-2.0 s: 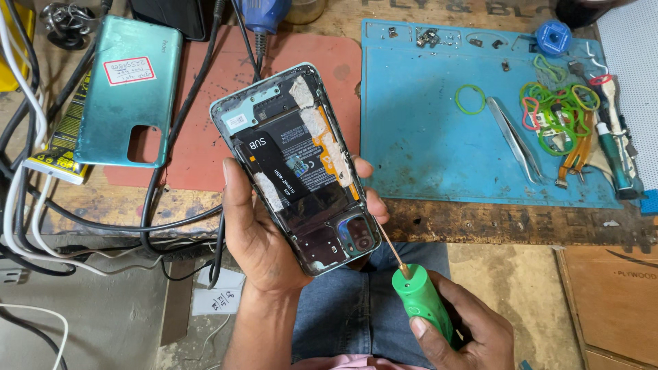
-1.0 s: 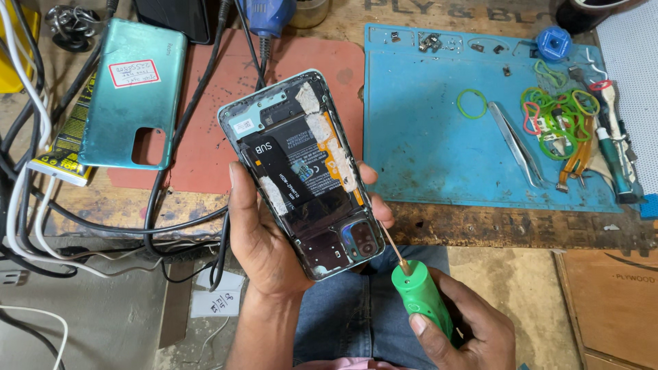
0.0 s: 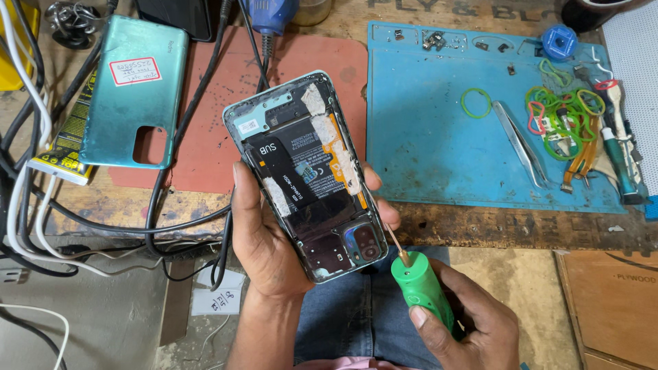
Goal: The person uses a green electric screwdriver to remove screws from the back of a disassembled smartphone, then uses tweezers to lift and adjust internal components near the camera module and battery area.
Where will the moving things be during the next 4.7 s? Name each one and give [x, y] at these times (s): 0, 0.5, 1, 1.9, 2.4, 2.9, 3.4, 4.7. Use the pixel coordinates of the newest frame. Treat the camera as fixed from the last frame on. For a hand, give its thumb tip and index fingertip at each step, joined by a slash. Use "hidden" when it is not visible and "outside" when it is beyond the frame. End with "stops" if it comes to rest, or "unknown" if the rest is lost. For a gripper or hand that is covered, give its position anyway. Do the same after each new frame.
green electric screwdriver: [424, 294] [422, 289] [419, 287] [416, 282] [415, 281] [414, 282] [413, 283] [419, 297]
left hand: [228, 168]/[338, 144] [229, 170]/[336, 145] [229, 170]/[345, 156] [230, 172]/[346, 153] [231, 172]/[349, 158] [227, 172]/[348, 162] [225, 173]/[350, 166] [230, 178]/[350, 160]
right hand: [417, 307]/[428, 261] [416, 303]/[428, 259] [413, 300]/[427, 256] [407, 297]/[419, 251] [409, 298]/[420, 252] [406, 297]/[419, 251] [407, 299]/[418, 253] [415, 313]/[424, 267]

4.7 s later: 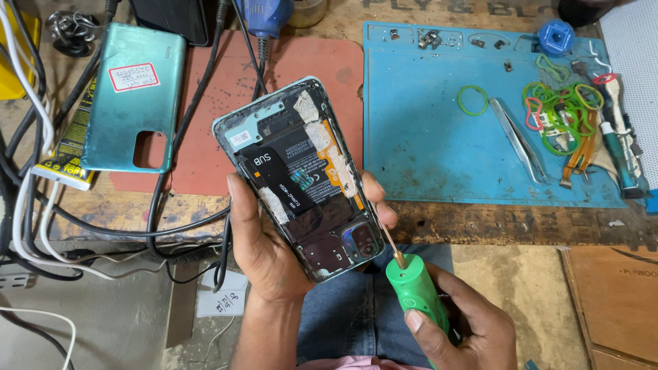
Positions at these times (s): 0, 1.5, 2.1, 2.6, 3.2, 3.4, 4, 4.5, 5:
opened smartphone without back cover: [299, 179] [314, 190] [317, 193] [321, 198] stops
green electric screwdriver: [417, 297] [419, 279] [419, 274] [421, 271] [416, 267] [415, 267] [413, 266] [411, 263] [413, 274]
left hand: [224, 182]/[343, 162] [241, 175]/[359, 158] [241, 179]/[358, 155] [245, 177]/[366, 159] [249, 176]/[362, 157] [247, 176]/[360, 153] [246, 179]/[355, 152] stops
right hand: [413, 313]/[422, 267] [413, 296]/[424, 248] [413, 293]/[421, 243] [410, 285]/[416, 235] [407, 283]/[417, 235] [406, 284]/[416, 234] [404, 281]/[414, 234] [403, 278]/[413, 230] [408, 291]/[417, 241]

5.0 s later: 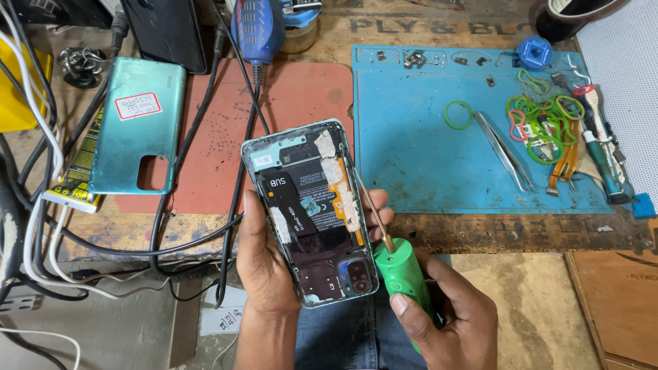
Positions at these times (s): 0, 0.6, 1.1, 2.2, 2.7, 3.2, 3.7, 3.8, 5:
opened smartphone without back cover: [309, 213] [305, 209] [296, 202] [298, 260] [291, 264] [287, 263] [290, 266] [289, 266] [302, 273]
green electric screwdriver: [404, 282] [407, 304] [411, 312] [435, 302] [451, 291] [454, 290] [465, 295] [461, 301] [478, 290]
left hand: [235, 197]/[342, 168] [234, 198]/[330, 161] [220, 194]/[322, 158] [255, 191]/[333, 134] [253, 200]/[355, 167] [268, 189]/[371, 174] [271, 195]/[375, 181] [271, 192]/[374, 180] [281, 212]/[387, 192]
right hand: [399, 298]/[407, 249] [400, 317]/[406, 275] [408, 325]/[409, 280] [423, 317]/[432, 269] [436, 304]/[451, 258] [440, 305]/[455, 257] [454, 313]/[464, 263] [451, 318]/[459, 268] [463, 312]/[479, 260]

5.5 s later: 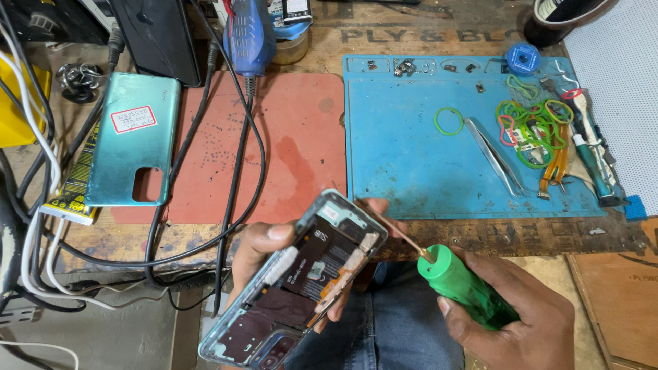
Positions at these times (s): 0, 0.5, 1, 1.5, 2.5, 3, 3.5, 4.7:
opened smartphone without back cover: [294, 285] [288, 281] [294, 287] [306, 299] [313, 301] [343, 214] [346, 215] [338, 219]
green electric screwdriver: [464, 285] [455, 286] [452, 284] [459, 285] [462, 298] [438, 228] [435, 233] [457, 230]
left hand: [279, 228]/[378, 207] [269, 223]/[371, 205] [280, 228]/[378, 214] [307, 243]/[381, 229] [324, 242]/[381, 218] [333, 157]/[364, 122] [352, 157]/[366, 132] [338, 170]/[364, 129]
right hand: [446, 309]/[459, 252] [438, 306]/[447, 253] [436, 307]/[451, 251] [445, 310]/[453, 251] [445, 319]/[452, 259] [421, 248]/[436, 196] [414, 255]/[431, 202] [435, 250]/[455, 196]

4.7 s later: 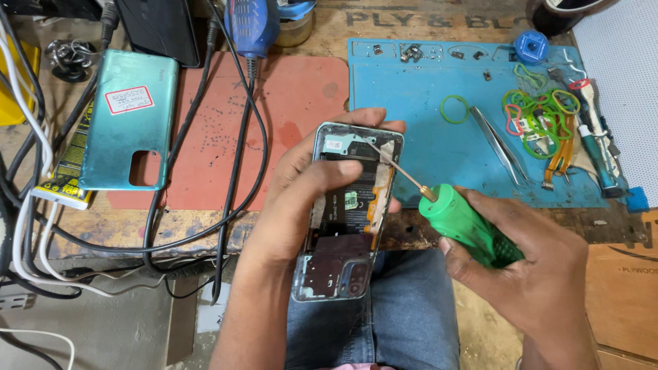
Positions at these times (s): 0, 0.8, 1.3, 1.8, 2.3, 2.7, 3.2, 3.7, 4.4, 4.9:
opened smartphone without back cover: [347, 213] [341, 228] [341, 233] [341, 238] [340, 234] [339, 231] [299, 188] [300, 187] [373, 187] [361, 189]
green electric screwdriver: [468, 226] [511, 223] [510, 219] [505, 218] [514, 221] [540, 230] [481, 190] [404, 125] [415, 123] [415, 123]
left hand: [351, 161]/[377, 119] [309, 156]/[395, 127] [319, 155]/[395, 166] [314, 166]/[396, 171] [306, 168]/[392, 163] [301, 159]/[387, 152] [193, 125]/[293, 99] [196, 150]/[278, 113] [325, 183]/[287, 122] [374, 233]/[337, 137]
right hand: [445, 246]/[467, 191] [483, 235]/[506, 181] [479, 235]/[503, 186] [477, 236]/[500, 181] [483, 243]/[507, 184] [505, 253]/[508, 230] [464, 212]/[492, 161] [384, 136]/[402, 102] [420, 171]/[420, 156] [510, 150]/[531, 139]

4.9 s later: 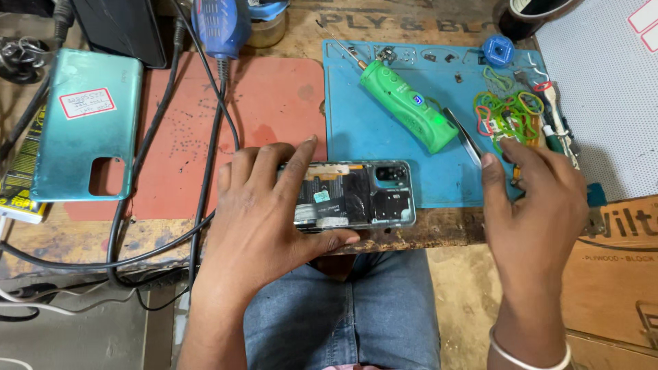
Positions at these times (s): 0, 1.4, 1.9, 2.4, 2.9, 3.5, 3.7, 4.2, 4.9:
opened smartphone without back cover: [334, 195] [325, 221] [326, 220] [330, 222] [328, 222] [327, 223] [326, 225] [330, 225] [317, 218]
metal tweezers: [466, 140] [346, 199] [384, 180] [363, 178] [332, 189] [367, 182] [365, 189] [344, 216] [326, 244]
left hand: [349, 240]/[307, 141] [351, 251]/[325, 235] [348, 249]/[331, 231] [351, 253]/[333, 232] [350, 251]/[330, 231] [349, 253]/[332, 235] [347, 250]/[332, 234] [341, 250]/[329, 234] [312, 256]/[272, 260]
right hand: [482, 153]/[502, 141] [334, 196]/[340, 181] [373, 191]/[380, 178] [353, 182]/[359, 167] [322, 195]/[325, 178] [353, 205]/[359, 193] [360, 191]/[362, 177] [339, 216]/[345, 202] [328, 250]/[333, 236]

